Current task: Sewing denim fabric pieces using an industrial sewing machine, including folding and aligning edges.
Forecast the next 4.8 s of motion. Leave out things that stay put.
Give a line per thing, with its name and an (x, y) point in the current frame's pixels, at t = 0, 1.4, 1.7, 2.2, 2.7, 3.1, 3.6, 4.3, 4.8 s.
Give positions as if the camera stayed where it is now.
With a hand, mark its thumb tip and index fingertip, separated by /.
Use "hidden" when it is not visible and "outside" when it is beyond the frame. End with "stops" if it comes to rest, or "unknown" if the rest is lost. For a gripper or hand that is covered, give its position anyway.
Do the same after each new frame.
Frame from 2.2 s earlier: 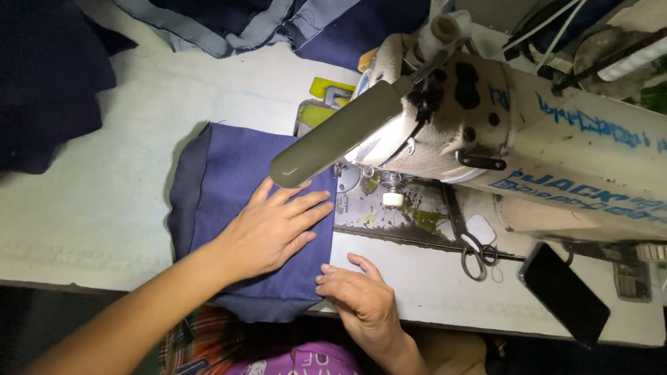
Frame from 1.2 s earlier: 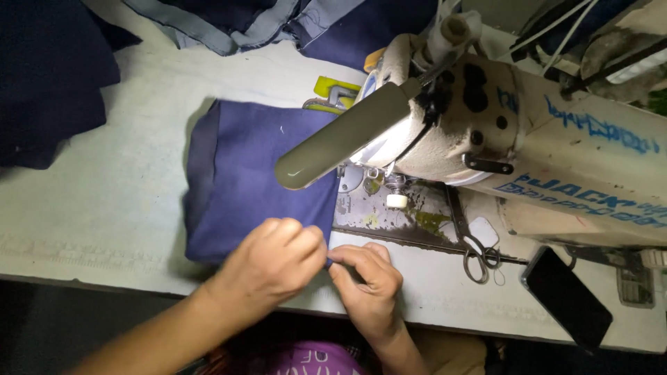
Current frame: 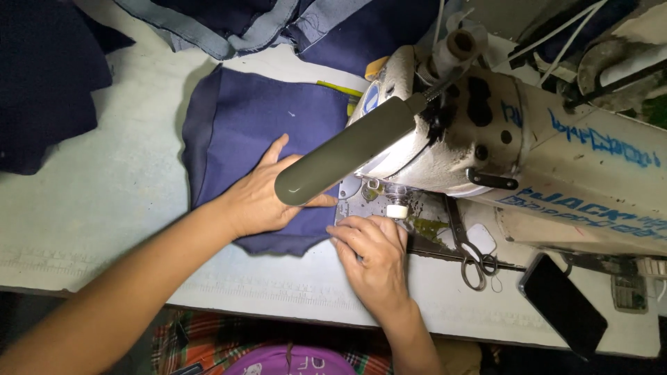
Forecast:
navy blue denim panel: (267, 161) (270, 142) (268, 132) (268, 128) stops
left hand: (309, 192)/(337, 203) (307, 211)/(329, 199) (296, 198)/(317, 179) (315, 206)/(301, 194) (308, 193)/(305, 188) (315, 194)/(313, 190) (304, 186)/(308, 185) (303, 186)/(299, 198) (299, 192)/(295, 203)
right hand: (332, 237)/(330, 230) (349, 226)/(332, 222) (355, 213)/(332, 207) (327, 206)/(327, 194) (340, 193)/(341, 188) (340, 201)/(335, 185) (349, 201)/(341, 189) (331, 204)/(329, 191) (365, 204)/(353, 200)

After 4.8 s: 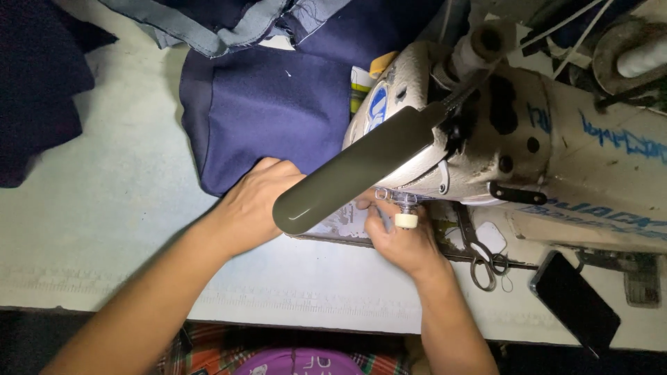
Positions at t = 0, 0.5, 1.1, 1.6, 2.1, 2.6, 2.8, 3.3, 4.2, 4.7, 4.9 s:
navy blue denim panel: (266, 127) (258, 114) (258, 109) (257, 111) (233, 228) (240, 233) (236, 232) (231, 200) (233, 207) (242, 236) (243, 239)
left hand: (299, 197)/(296, 209) (308, 187)/(300, 201) (309, 184)/(302, 196) (313, 183)/(316, 183) (317, 213)/(330, 189) (318, 217)/(325, 197) (302, 244)/(312, 235) (311, 322)/(290, 300) (319, 260)/(319, 242) (326, 338)/(337, 318) (307, 372)/(321, 352)
right hand: (369, 208)/(356, 204) (374, 214)/(358, 214) (397, 202)/(396, 221) (390, 196)/(394, 220) (395, 199)/(397, 222) (393, 207)/(383, 219) (375, 231)/(355, 236) (326, 266)/(328, 246) (340, 215)/(333, 208) (340, 232)/(331, 226) (345, 234)/(332, 223)

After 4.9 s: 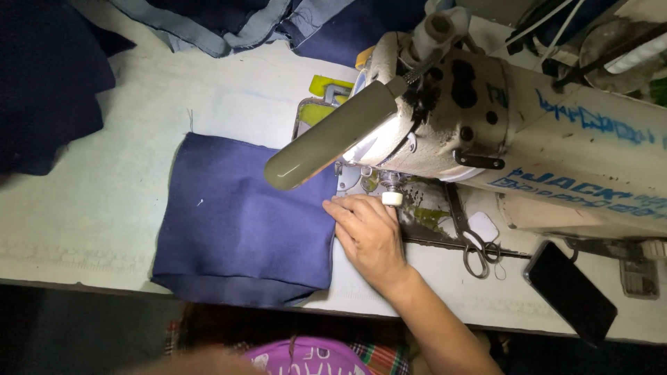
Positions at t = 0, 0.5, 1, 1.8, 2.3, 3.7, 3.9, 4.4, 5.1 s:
navy blue denim panel: (245, 219) (242, 221) (244, 199) (248, 193) (245, 200) (253, 168) (255, 171) (252, 174) (254, 144)
left hand: (302, 340)/(316, 326) (308, 201)/(332, 193) (321, 281)/(326, 243) (317, 268)/(321, 266) (312, 204)/(328, 193) (317, 206)/(315, 201) (323, 211)/(322, 195) (304, 206)/(328, 197) (314, 214)/(321, 186)
right hand: (338, 216)/(325, 205) (332, 215)/(327, 210) (338, 199)/(332, 193) (336, 215)/(325, 212) (331, 228)/(325, 224) (323, 200)/(317, 192) (334, 212)/(324, 210) (335, 234)/(331, 232) (326, 214)/(326, 206)

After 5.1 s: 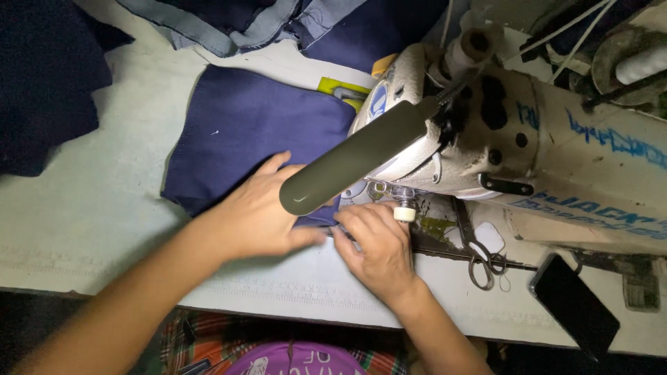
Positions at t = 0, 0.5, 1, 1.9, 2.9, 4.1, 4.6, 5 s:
navy blue denim panel: (258, 149) (259, 158) (262, 136) (261, 138) (267, 132) (272, 127) (271, 130) (267, 131)
left hand: (319, 224)/(328, 194) (315, 220)/(337, 206) (299, 184)/(311, 185) (303, 193)/(302, 194) (297, 183)/(306, 188) (290, 185)/(283, 177) (290, 185)/(299, 179) (302, 182)/(311, 184)
right hand: (333, 225)/(333, 216) (352, 240)/(338, 225) (361, 210)/(338, 207) (328, 213)/(330, 204) (331, 211)/(332, 195) (338, 204)/(335, 197) stops

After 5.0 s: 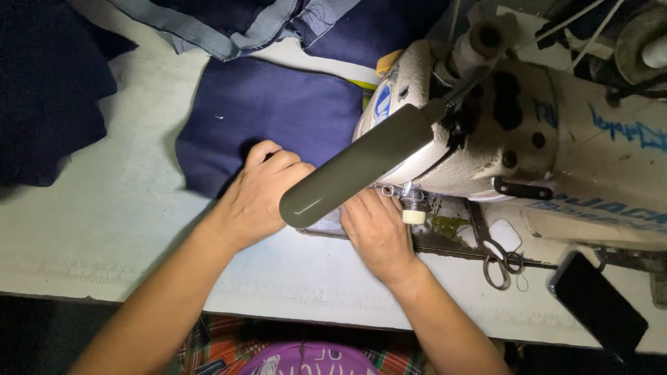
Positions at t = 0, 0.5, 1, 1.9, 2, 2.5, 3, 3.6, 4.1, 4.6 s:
navy blue denim panel: (269, 133) (272, 134) (269, 129) (265, 117) (266, 117) (265, 121) (275, 249) (276, 252) (273, 256) (254, 272)
left hand: (306, 184)/(315, 185) (311, 206)/(303, 209) (304, 187)/(301, 201) (313, 179)/(316, 183) (314, 179)/(317, 182) (314, 181)/(313, 187) (334, 211)/(339, 196) (328, 208)/(343, 196) (323, 367)/(321, 279) (286, 291)/(302, 282)
right hand: (345, 205)/(342, 197) (374, 212)/(358, 210) (378, 212)/(349, 206) (406, 198)/(404, 196) (408, 202)/(404, 204) (402, 201)/(391, 201) (403, 200)/(381, 194) (372, 298)/(355, 285) (351, 311)/(337, 304) (323, 313)/(317, 315)

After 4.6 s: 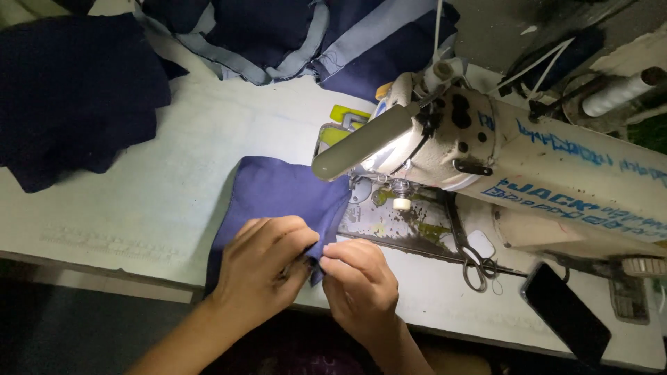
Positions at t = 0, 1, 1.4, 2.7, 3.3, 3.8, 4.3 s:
navy blue denim panel: (278, 231) (284, 236) (289, 236) (276, 241) (277, 242) (279, 232) (308, 239)
left hand: (299, 252)/(313, 242) (322, 268)/(324, 256) (312, 278)/(325, 275) (285, 318)/(288, 311) (236, 237)/(245, 227) (246, 194)/(224, 162) (312, 221)/(332, 184)
right hand: (328, 266)/(325, 263) (334, 254)/(333, 247) (350, 272)/(347, 266) (337, 303)/(327, 299) (344, 308)/(325, 311) (334, 309)/(324, 311) (333, 306)/(323, 306)

